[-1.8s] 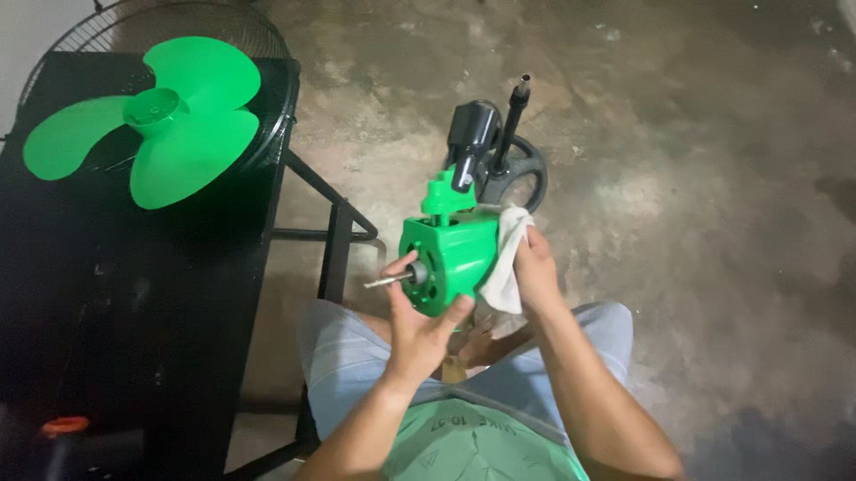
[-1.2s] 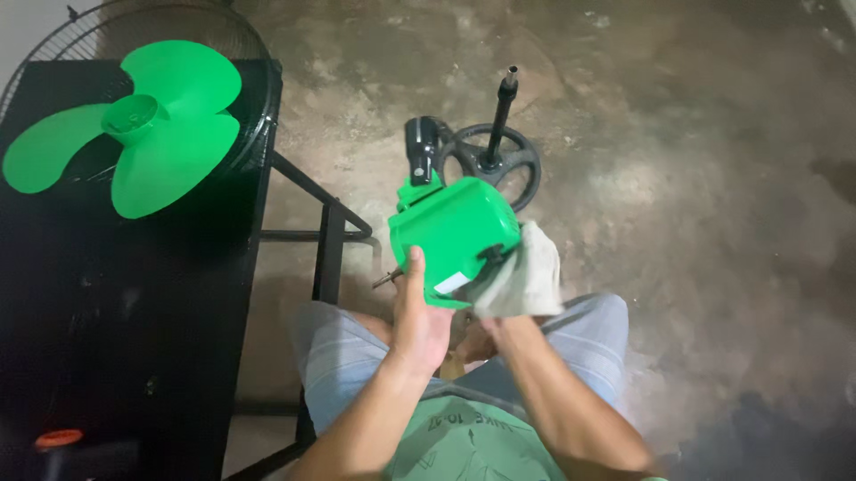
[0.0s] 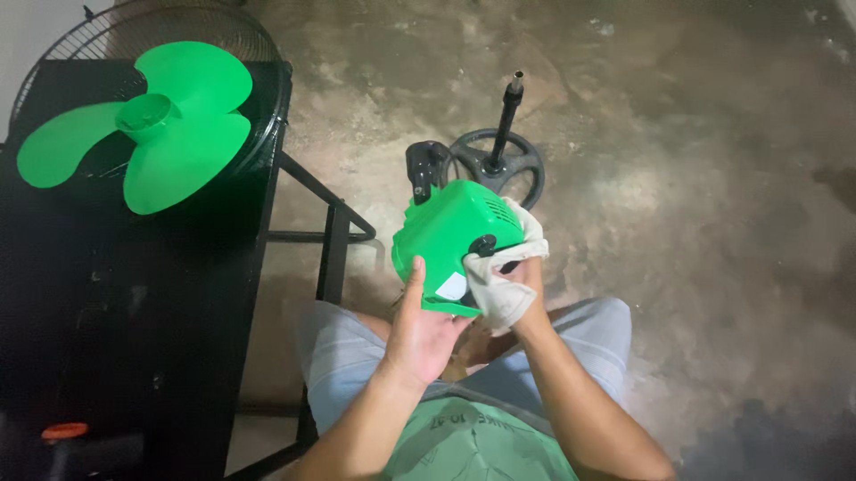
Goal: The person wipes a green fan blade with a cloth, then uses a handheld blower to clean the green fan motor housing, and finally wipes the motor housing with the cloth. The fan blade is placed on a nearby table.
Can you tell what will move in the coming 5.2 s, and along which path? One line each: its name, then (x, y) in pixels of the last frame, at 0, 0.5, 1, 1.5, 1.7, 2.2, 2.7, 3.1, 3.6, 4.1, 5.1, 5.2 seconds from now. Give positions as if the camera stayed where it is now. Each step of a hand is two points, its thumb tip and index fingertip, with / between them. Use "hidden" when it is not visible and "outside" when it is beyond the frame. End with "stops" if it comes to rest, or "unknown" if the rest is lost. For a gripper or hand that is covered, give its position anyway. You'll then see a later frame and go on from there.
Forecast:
green fan motor housing: (455, 244) (448, 246) (448, 241) (455, 229) (450, 232) (470, 271) (467, 301) (471, 296) (548, 262) (533, 253) (446, 249) (444, 252)
white cloth: (507, 274) (532, 245) (578, 256) (479, 318) (511, 311) (559, 291) (529, 328) (538, 307) (477, 280) (581, 281) (507, 293) (526, 290)
left hand: (410, 263)/(449, 249) (396, 258)/(443, 257) (399, 259)/(441, 246) (390, 259)/(441, 240) (384, 257)/(428, 234) (415, 297)/(419, 244) (457, 356)/(442, 259) (402, 293)/(405, 225) (477, 260)/(481, 235) (438, 250)/(441, 266) (482, 299)/(419, 216) (474, 299)/(405, 215)
right hand: (468, 258)/(500, 213) (505, 252)/(518, 214) (563, 278)/(555, 253) (464, 346)/(437, 320) (500, 330)/(477, 292) (521, 310)/(525, 240) (512, 323)/(499, 249) (518, 261)/(513, 231) (551, 218)/(524, 207) (584, 201)/(548, 187) (507, 267)/(494, 268) (530, 280)/(518, 276)

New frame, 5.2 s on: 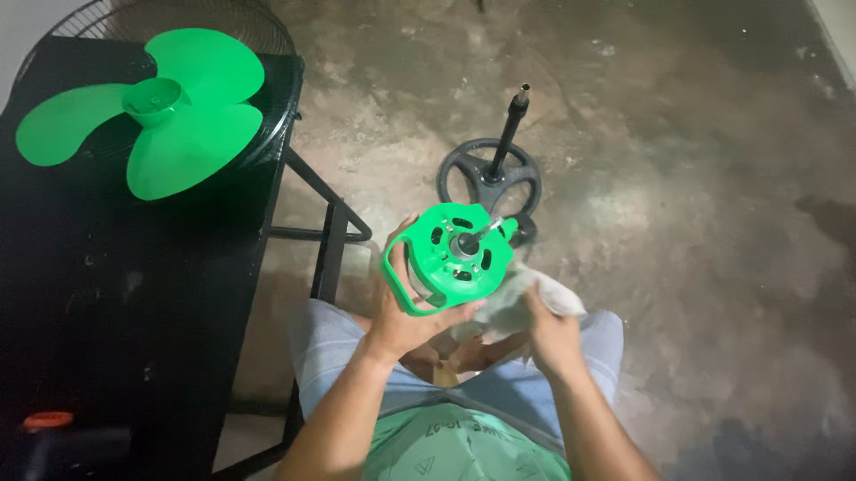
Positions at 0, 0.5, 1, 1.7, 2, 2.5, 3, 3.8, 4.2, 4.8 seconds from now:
green fan motor housing: (452, 258) (437, 265) (445, 287) (429, 275) (433, 283) (447, 303) (443, 300) (438, 298) stops
white cloth: (526, 299) (507, 287) (524, 271) (576, 267) (552, 252) (554, 262) (577, 265) (550, 279) (542, 294) (578, 285)
left hand: (479, 306)/(415, 220) (463, 296)/(413, 228) (467, 327)/(430, 241) (460, 320)/(399, 237) (471, 346)/(414, 238) (480, 375)/(442, 255) (477, 364)/(434, 250) (471, 363)/(426, 252) (466, 345)/(427, 251) (458, 341)/(421, 248)
right hand: (531, 290)/(518, 286) (481, 324)/(484, 273) (487, 275)/(489, 259) (597, 239)/(588, 230) (518, 278)/(514, 243) (513, 291)/(516, 272) (562, 270)/(559, 265) (515, 297)/(504, 284) (510, 304)/(508, 293) (572, 277)/(573, 268)

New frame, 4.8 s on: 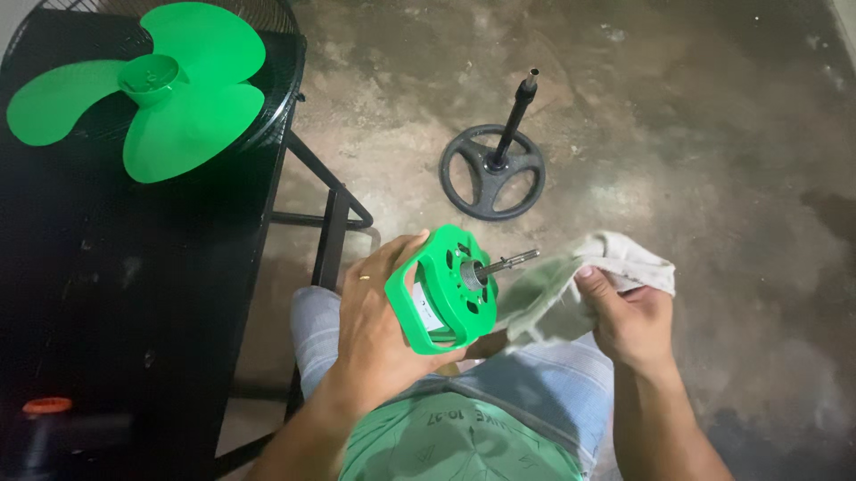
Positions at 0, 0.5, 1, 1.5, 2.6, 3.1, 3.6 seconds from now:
green fan motor housing: (443, 290) (447, 294) (451, 305) (450, 299) (437, 285) (444, 291) (448, 296)
white cloth: (588, 279) (571, 265) (570, 273) (582, 271) (626, 265) (555, 278) (562, 284)
left hand: (465, 334)/(431, 238) (470, 338)/(434, 239) (477, 346)/(445, 248) (471, 338)/(440, 245) (467, 352)/(428, 240) (481, 362)/(442, 240) (481, 365)/(449, 247)
right hand: (583, 271)/(583, 262) (569, 264)/(560, 247) (557, 260)/(556, 268) (588, 262)/(580, 277) (627, 279)/(630, 264) (512, 308)/(518, 267) (519, 294)/(524, 278)

